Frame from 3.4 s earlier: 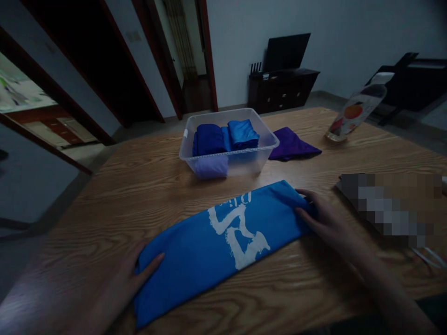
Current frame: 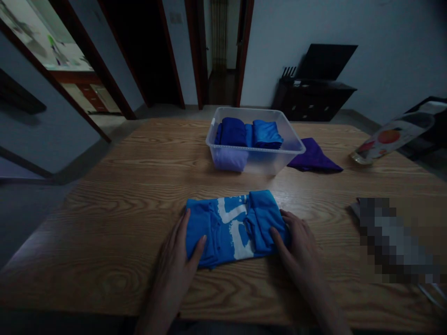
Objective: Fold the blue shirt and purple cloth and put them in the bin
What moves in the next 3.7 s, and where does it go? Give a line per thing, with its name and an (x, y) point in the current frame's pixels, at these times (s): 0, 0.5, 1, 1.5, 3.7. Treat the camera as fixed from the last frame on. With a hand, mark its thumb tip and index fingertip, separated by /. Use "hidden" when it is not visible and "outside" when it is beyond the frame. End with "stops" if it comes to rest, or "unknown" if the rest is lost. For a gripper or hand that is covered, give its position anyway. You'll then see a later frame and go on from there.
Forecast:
blue shirt with white print: (235, 229) (234, 228) (235, 229) (236, 227) (226, 262)
left hand: (200, 235)/(187, 210) (202, 235)/(200, 215) (216, 255)/(206, 218) (218, 246)/(220, 222) (204, 233)/(209, 230)
right hand: (273, 229)/(277, 218) (268, 223)/(271, 219) (265, 231)/(271, 208) (271, 234)/(261, 217) (246, 238)/(238, 228)

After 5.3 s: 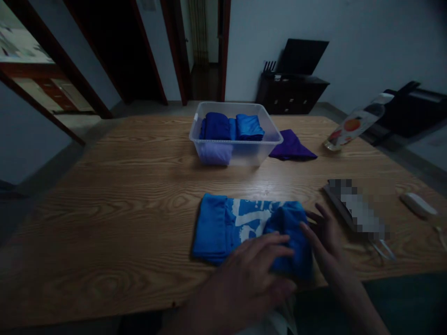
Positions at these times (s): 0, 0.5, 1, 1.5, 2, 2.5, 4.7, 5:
blue shirt with white print: (250, 228) (251, 232) (253, 231) (254, 230) (256, 230) (230, 220) (254, 144) (256, 143)
left hand: (298, 293)/(297, 256) (217, 240)/(225, 220) (240, 251)/(249, 231) (245, 251)/(247, 223) (254, 255)/(252, 225) (200, 219)/(203, 202) (264, 136)/(263, 139) (261, 141)/(263, 137)
right hand: (302, 224)/(312, 203) (294, 257)/(290, 230) (278, 253)/(270, 228) (293, 247)/(296, 224) (285, 229)/(295, 210) (208, 248)/(200, 219) (243, 225)/(245, 198) (240, 230)/(238, 207)

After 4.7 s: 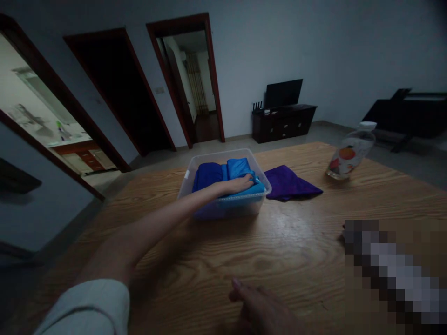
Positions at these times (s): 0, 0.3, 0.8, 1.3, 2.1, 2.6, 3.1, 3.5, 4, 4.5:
blue shirt with white print: (246, 190) (246, 191) (242, 199) (241, 200) stops
dark purple cloth: (288, 184) (288, 184) (288, 184) (288, 184) (288, 184) (288, 184) (287, 210) (286, 237) (245, 286) (217, 300)
left hand: (254, 181)/(255, 182) (251, 187)/(254, 182) (239, 205)/(248, 202) (228, 202)/(230, 198) (240, 205)/(248, 197) (245, 184)/(255, 181) (217, 298)/(231, 284) (217, 312)/(222, 274) (200, 305)/(222, 286) (186, 280)/(198, 261)
right hand: (243, 315)/(233, 279) (243, 320)/(233, 284) (238, 319)/(231, 293) (238, 318)/(233, 302) (241, 316)/(231, 307) (283, 227)/(277, 219) unknown

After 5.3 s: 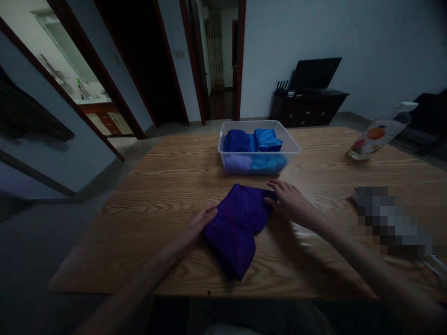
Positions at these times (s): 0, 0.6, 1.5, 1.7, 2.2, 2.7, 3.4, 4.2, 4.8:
dark purple cloth: (237, 224) (241, 211) (250, 218) (250, 216) (239, 217) (233, 221) (235, 221) (231, 220) (251, 218)
left hand: (216, 208)/(222, 206) (186, 199)/(190, 192) (219, 220)/(218, 198) (233, 224)/(229, 199) (267, 236)/(269, 212) (263, 199)/(264, 185) (239, 198)/(240, 189) (199, 201)/(195, 199) (239, 193)/(239, 189)
right hand: (263, 197)/(264, 187) (304, 185)/(306, 182) (310, 212)/(313, 200) (311, 212)/(316, 200) (299, 210)/(296, 200) (266, 229)/(257, 221) (271, 237)/(262, 227) (266, 240)/(258, 220) (266, 241)/(260, 221)

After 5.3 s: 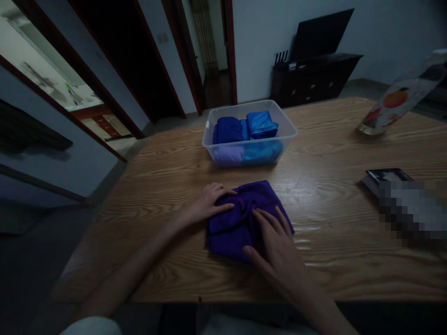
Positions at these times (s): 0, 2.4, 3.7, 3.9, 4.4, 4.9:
dark purple cloth: (246, 219) (246, 215) (218, 213) (215, 218) (220, 226) (243, 209)
left hand: (234, 208)/(237, 195) (231, 201)/(221, 188) unknown
right hand: (244, 244)/(249, 212) (267, 254)/(258, 230) (198, 237)/(197, 227) (213, 258)/(205, 229) (225, 271)/(214, 243) (261, 230)/(260, 200)

